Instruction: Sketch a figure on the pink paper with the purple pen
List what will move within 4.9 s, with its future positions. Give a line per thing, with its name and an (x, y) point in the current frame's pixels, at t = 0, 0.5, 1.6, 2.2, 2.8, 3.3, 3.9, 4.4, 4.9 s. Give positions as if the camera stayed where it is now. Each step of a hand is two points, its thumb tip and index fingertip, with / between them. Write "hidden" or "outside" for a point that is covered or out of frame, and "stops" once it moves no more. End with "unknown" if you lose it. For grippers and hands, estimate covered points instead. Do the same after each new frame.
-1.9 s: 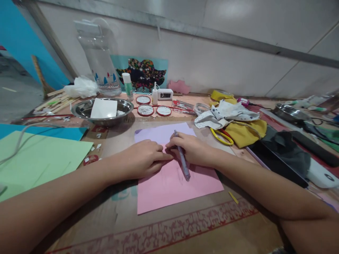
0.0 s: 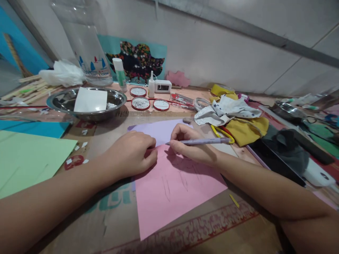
purple pen: (199, 142) (192, 138) (191, 139) (193, 137) (192, 135) (191, 135) (222, 117) (217, 135) (216, 142)
pink paper sheet: (175, 182) (174, 183) (173, 182) (174, 183) (174, 182) (174, 182) (175, 178) (176, 171) (172, 176)
left hand: (154, 152)/(145, 157) (154, 152)/(145, 157) (154, 153)/(146, 157) (153, 153)/(146, 157) (153, 152)/(146, 157) (154, 153)/(146, 157) (156, 150)/(149, 154) (155, 143)/(149, 149) (157, 143)/(156, 144)
right hand: (167, 146)/(173, 142) (160, 145)/(174, 144) (164, 144)/(173, 145) (170, 145)/(177, 145) (172, 146)/(180, 146) (172, 148)/(181, 147) (198, 101)/(202, 113) (190, 129)/(202, 127) (192, 135)/(203, 131)

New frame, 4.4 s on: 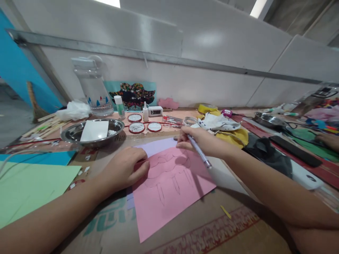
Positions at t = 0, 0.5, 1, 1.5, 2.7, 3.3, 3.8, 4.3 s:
purple pen: (198, 149) (198, 155) (194, 143) (185, 143) (178, 166) (180, 172) (180, 173) (180, 175)
pink paper sheet: (167, 186) (165, 192) (165, 187) (165, 190) (166, 195) stops
small grey eraser: (176, 138) (176, 138) (176, 138) (176, 136) (168, 155) hidden hidden hidden
left hand: (147, 161)/(143, 167) (150, 161)/(150, 162) (149, 161)/(151, 163) (155, 173)/(155, 167) (155, 175)/(161, 162) (156, 174)/(161, 173) stops
right hand: (176, 146)/(185, 143) (178, 151)/(187, 147) (182, 135)/(184, 137) (174, 141)/(176, 136) (163, 158)/(168, 154) (167, 166)/(162, 168) (167, 166)/(162, 169) (169, 167)/(165, 172)

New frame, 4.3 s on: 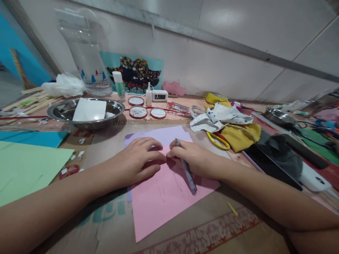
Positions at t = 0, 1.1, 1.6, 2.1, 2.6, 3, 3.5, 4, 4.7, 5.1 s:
purple pen: (186, 167) (193, 158) (185, 163) (185, 162) (195, 152) (187, 159) (190, 147) (183, 138) (199, 144) (197, 146)
small grey eraser: hidden (174, 141) (168, 155) (169, 153) (175, 138) (170, 151) (179, 137) (179, 136) (178, 132) (178, 132)
left hand: (159, 164)/(164, 164) (158, 164)/(165, 163) (159, 165)/(165, 163) (158, 165)/(165, 164) (159, 164)/(164, 164) (158, 164)/(165, 163) (159, 165)/(164, 163) (157, 166)/(154, 158) (159, 166)/(157, 148) (159, 166)/(158, 153)
right hand: (174, 158)/(169, 163) (176, 145)/(174, 145) (172, 153)/(167, 155) (172, 153)/(168, 154) (178, 139)/(176, 137) (172, 153)/(169, 152) (181, 137)/(179, 135) (183, 125)/(172, 133) (177, 139)/(179, 144) (172, 149)/(183, 147)

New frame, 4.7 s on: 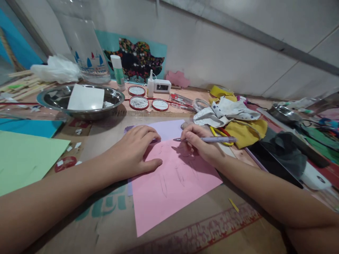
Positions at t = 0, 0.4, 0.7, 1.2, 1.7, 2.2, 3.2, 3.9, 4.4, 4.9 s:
purple pen: (206, 140) (202, 142) (201, 142) (200, 142) (200, 141) (199, 132) (187, 158) (185, 158) (182, 158) (196, 136)
small grey eraser: (183, 126) (183, 126) (183, 126) (183, 126) (183, 126) (184, 127) (169, 151) hidden hidden (181, 129)
left hand: (160, 160)/(159, 142) (161, 161)/(160, 147) (161, 161)/(159, 146) (161, 161)/(160, 147) (161, 161)/(159, 147) (162, 161)/(160, 149) stops
right hand: (182, 133)/(183, 139) (175, 144)/(187, 143) (174, 145)/(185, 144) (174, 145)/(184, 144) (174, 141)/(184, 142) (185, 122)/(182, 122) (173, 151)/(167, 152) (173, 151)/(166, 152) (172, 149)/(165, 149) (184, 124)/(179, 124)

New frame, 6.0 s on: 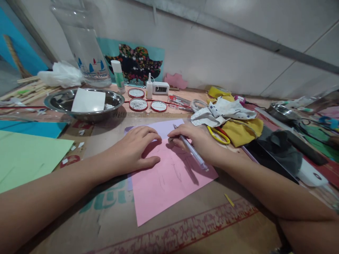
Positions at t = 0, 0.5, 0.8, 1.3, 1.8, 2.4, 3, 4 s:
purple pen: (191, 148) (183, 155) (183, 156) (195, 134) (200, 133) (195, 138) (195, 137) (192, 136)
small grey eraser: (171, 140) (175, 135) (178, 132) (182, 128) hidden hidden hidden hidden
right hand: (172, 140)/(168, 139) (172, 146)/(164, 148) (173, 147)/(164, 150) (182, 124)/(181, 123) (181, 123)/(180, 132) (169, 141)/(181, 140) (169, 142)/(181, 141) (167, 137)/(178, 138)

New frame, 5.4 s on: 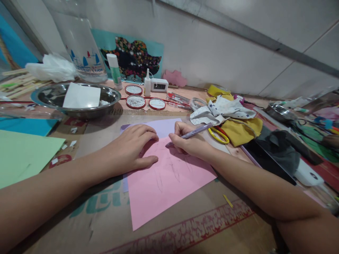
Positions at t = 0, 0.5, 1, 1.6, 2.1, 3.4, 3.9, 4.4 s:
right hand: (166, 136)/(177, 138) (167, 135)/(178, 138) (167, 133)/(176, 136) (168, 136)/(179, 138) (166, 138)/(178, 139) (170, 132)/(179, 136) (172, 131)/(181, 135) (174, 130)/(183, 135)

